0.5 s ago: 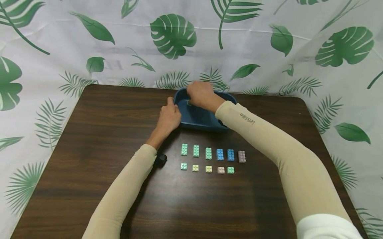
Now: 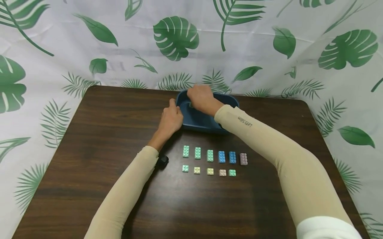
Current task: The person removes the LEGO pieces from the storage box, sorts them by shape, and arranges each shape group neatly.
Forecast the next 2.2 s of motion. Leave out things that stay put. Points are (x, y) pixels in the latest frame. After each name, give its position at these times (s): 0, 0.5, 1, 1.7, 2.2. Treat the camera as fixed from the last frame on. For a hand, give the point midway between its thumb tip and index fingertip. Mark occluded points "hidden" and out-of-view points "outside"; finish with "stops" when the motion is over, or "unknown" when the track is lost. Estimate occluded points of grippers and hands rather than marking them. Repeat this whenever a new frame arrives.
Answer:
small green square LEGO brick: (191, 105) (192, 102) (208, 110) (245, 163) (247, 170)
right hand: (195, 103) (197, 103) (213, 112) (251, 163) (252, 172)

